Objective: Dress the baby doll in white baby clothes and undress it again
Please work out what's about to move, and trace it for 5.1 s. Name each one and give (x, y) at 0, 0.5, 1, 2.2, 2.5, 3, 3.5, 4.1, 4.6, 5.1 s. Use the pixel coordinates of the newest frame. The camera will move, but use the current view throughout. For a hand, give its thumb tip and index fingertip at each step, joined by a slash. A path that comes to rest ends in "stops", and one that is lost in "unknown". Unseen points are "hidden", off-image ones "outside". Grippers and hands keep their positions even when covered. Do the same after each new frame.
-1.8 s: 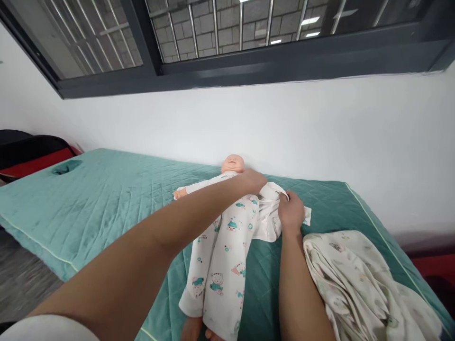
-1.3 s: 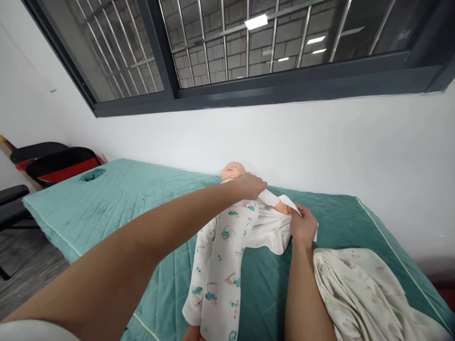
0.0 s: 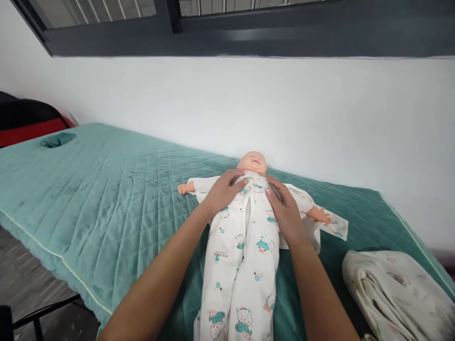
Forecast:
white pants with teal print: (240, 260) (233, 265) (232, 277) (234, 302) (234, 304) (238, 282) (236, 291) (237, 296) (236, 302) (239, 297)
left hand: (247, 179)/(247, 175) (248, 190)/(243, 187) (242, 196)/(240, 200) (219, 217)/(218, 214) (222, 215)/(221, 215) (233, 200)/(230, 199) (224, 211)/(227, 208) (225, 237)/(225, 226) (223, 233)/(222, 229) (229, 227)/(228, 222)
right hand: (266, 189)/(265, 180) (253, 204)/(263, 186) (252, 205)/(261, 211) (269, 232)/(276, 241) (269, 229)/(272, 232) (264, 224)/(274, 217) (268, 227)/(273, 236) (272, 231)/(275, 234) (262, 246)/(268, 253) (263, 242)/(269, 245)

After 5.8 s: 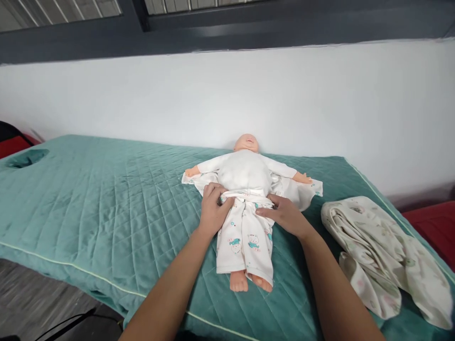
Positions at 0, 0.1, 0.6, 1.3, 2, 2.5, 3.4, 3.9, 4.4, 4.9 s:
white pants with teal print: (245, 234) (245, 234) (245, 237) (244, 240) (246, 242) (244, 246) (249, 273) outside hidden hidden
left hand: (230, 195)/(229, 197) (229, 195)/(228, 199) (229, 209)/(228, 214) (230, 206)/(227, 209) (234, 234)/(227, 231) (230, 233)/(223, 243) (234, 289)/(231, 284) outside/(193, 330) unknown
right hand: (256, 209)/(263, 210) (255, 208)/(264, 211) (259, 202)/(267, 207) (258, 224)/(271, 235) (263, 229)/(267, 232) (248, 294)/(257, 252) (266, 290)/(275, 284) outside/(338, 330) unknown

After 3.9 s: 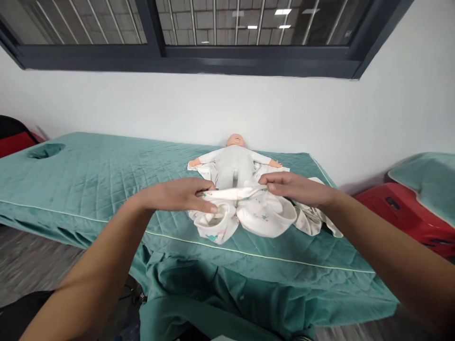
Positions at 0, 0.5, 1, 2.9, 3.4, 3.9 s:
baby doll: (235, 165) (235, 165) (235, 165) (220, 155) (175, 152) (174, 155)
white pants with teal print: (240, 210) (229, 171) (170, 171) (195, 201) (195, 201) (198, 204)
white shirt with teal print: (264, 171) (264, 171) (264, 171) (264, 171) (264, 171) (238, 174)
left hand: (217, 210)/(212, 207) (224, 116)/(211, 113) (170, 37)/(149, 49) (215, 150)/(220, 155) (163, 147)/(167, 155) (202, 180)/(194, 179)
right hand: (264, 185)/(266, 197) (253, 144)/(264, 144) (250, 97)/(261, 103) unknown

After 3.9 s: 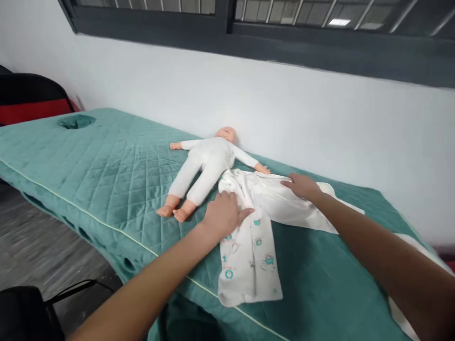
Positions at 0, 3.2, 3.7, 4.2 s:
cream floral baby shirt: (416, 284) (416, 284) (416, 284) (435, 303)
right hand: (271, 172)/(273, 169) (304, 264)/(293, 255) (314, 281)/(303, 274) (405, 277)/(412, 262)

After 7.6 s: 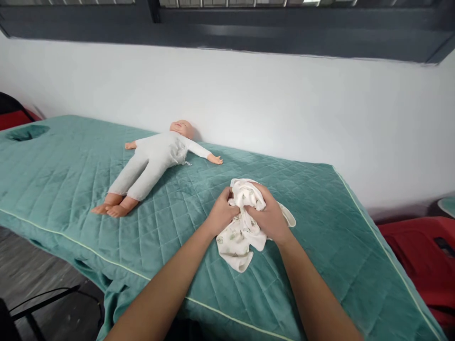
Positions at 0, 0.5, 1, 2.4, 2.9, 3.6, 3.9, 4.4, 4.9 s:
cream floral baby shirt: (242, 237) (250, 218) (252, 220) (257, 251) (243, 240) (245, 213) (248, 204) (251, 202) (253, 202)
cream floral baby pants: (249, 197) (399, 244) (347, 245) (364, 255) stops
left hand: (247, 205)/(241, 193) (241, 191)/(239, 192) (239, 191)/(236, 190) (201, 159)/(196, 147) (227, 205)/(232, 199) (235, 182)/(230, 170) (239, 177)/(234, 166) (242, 173)/(237, 167) (244, 178)/(234, 170)
right hand: (247, 203)/(248, 182) (394, 229)/(404, 214) (339, 239)/(351, 219) (383, 175)/(349, 177) (243, 207)/(242, 191) (258, 190)/(260, 185) (262, 183)/(272, 174) (259, 179)/(267, 173) (256, 180)/(267, 175)

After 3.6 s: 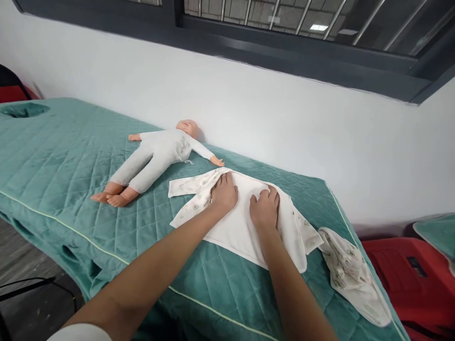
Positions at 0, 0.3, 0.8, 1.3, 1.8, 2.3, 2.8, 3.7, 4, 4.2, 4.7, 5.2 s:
cream floral baby shirt: (244, 216) (245, 209) (247, 208) (250, 206) (250, 201) (244, 203) (244, 201) (253, 204) stops
left hand: (236, 185)/(232, 173) (239, 181)/(236, 170) (242, 178)/(238, 171) (244, 183)/(234, 174) (245, 197)/(238, 186) (201, 184)/(197, 174) (193, 173)/(191, 165) (203, 195)/(204, 199) (200, 193)/(202, 198) (205, 198)/(207, 201) (198, 194)/(201, 190) (199, 198)/(207, 194)
right hand: (257, 195)/(258, 191) (261, 189)/(270, 182) (258, 185)/(266, 181) (255, 186)/(265, 182) (249, 196)/(260, 189) unknown

